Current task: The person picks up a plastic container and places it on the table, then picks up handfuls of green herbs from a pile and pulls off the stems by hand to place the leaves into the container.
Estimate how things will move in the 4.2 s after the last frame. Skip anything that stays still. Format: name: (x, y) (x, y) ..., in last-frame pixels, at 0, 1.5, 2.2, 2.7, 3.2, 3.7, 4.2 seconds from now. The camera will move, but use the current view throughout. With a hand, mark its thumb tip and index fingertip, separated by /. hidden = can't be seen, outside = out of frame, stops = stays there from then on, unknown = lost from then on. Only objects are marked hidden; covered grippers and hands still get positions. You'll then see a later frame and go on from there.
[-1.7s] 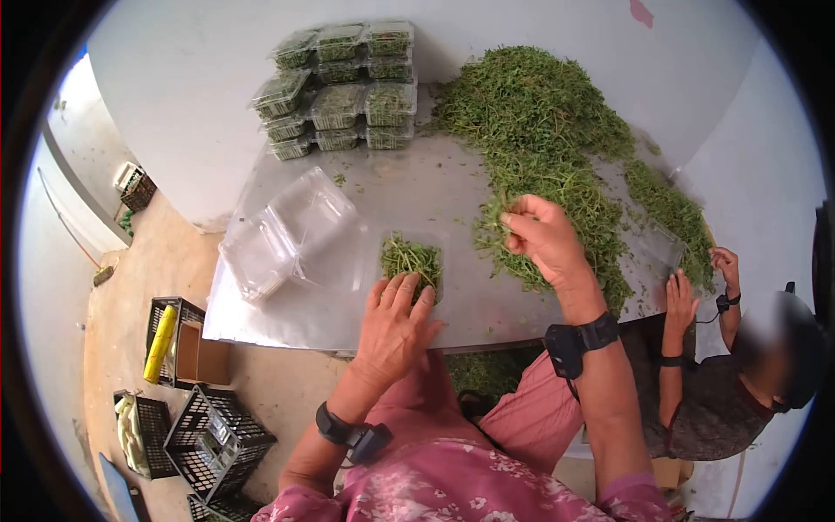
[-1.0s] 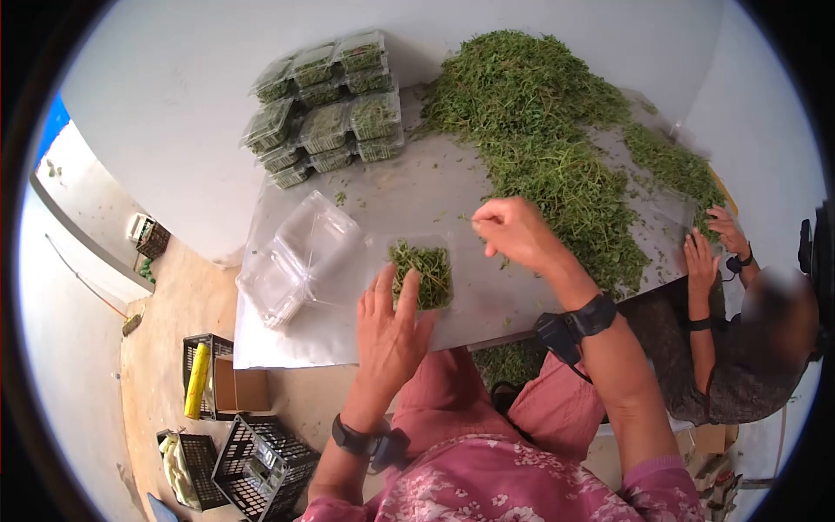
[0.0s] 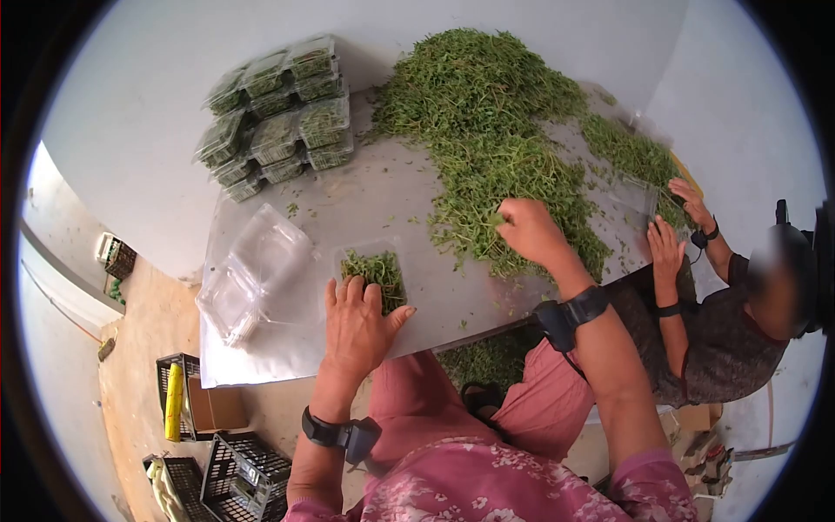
small bunch of green herbs: (500, 218) (505, 213) (500, 223) (508, 213) (499, 213) (467, 226) (460, 206)
left hand: (409, 310)/(375, 290) (387, 334)/(371, 313) (385, 333)/(373, 315) (385, 332)/(373, 314) (392, 321)/(389, 301) (444, 241)/(445, 235) (453, 225)/(447, 231)
right hand: (499, 227)/(511, 222) (504, 221)/(516, 218) (490, 243)/(505, 228) (500, 225)/(513, 219) (495, 219)/(499, 214) (479, 233)/(473, 220) (467, 214)/(479, 216)

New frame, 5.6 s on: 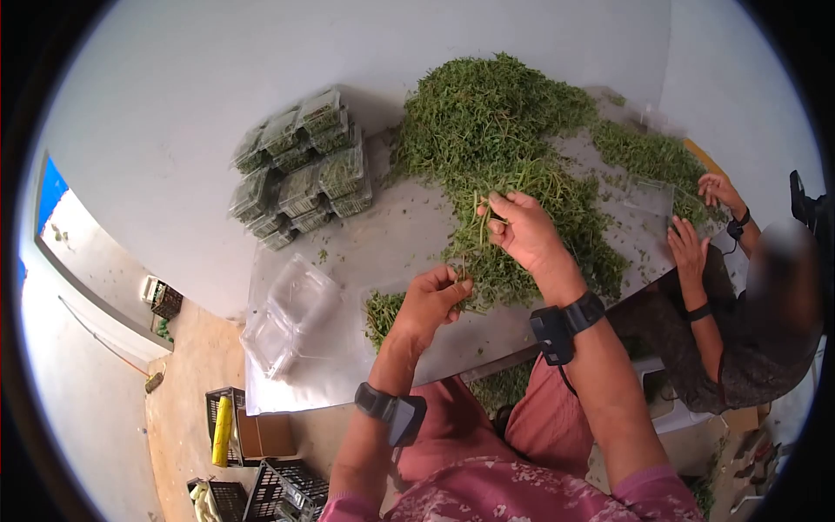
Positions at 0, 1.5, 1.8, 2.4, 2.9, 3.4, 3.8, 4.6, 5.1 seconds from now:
small bunch of green herbs: (487, 215) (481, 244) (476, 241) (501, 222) (470, 254) (490, 231) (468, 254) (474, 250) (481, 241)
left hand: (468, 281)/(466, 286) (441, 293)/(444, 293) (456, 281)/(456, 285) (460, 286)/(463, 296) (465, 288)/(467, 295) (441, 275)/(449, 277) (456, 284)/(458, 287) (435, 270)/(445, 268) (440, 279)/(448, 273)
right hand: (491, 194)/(489, 202) (484, 252)/(489, 242) (478, 249)/(483, 237) (489, 235)/(495, 231) (460, 272)/(458, 267) (475, 244)/(470, 239) (453, 268)/(450, 256) (464, 261)/(459, 255) (462, 250)/(469, 242)

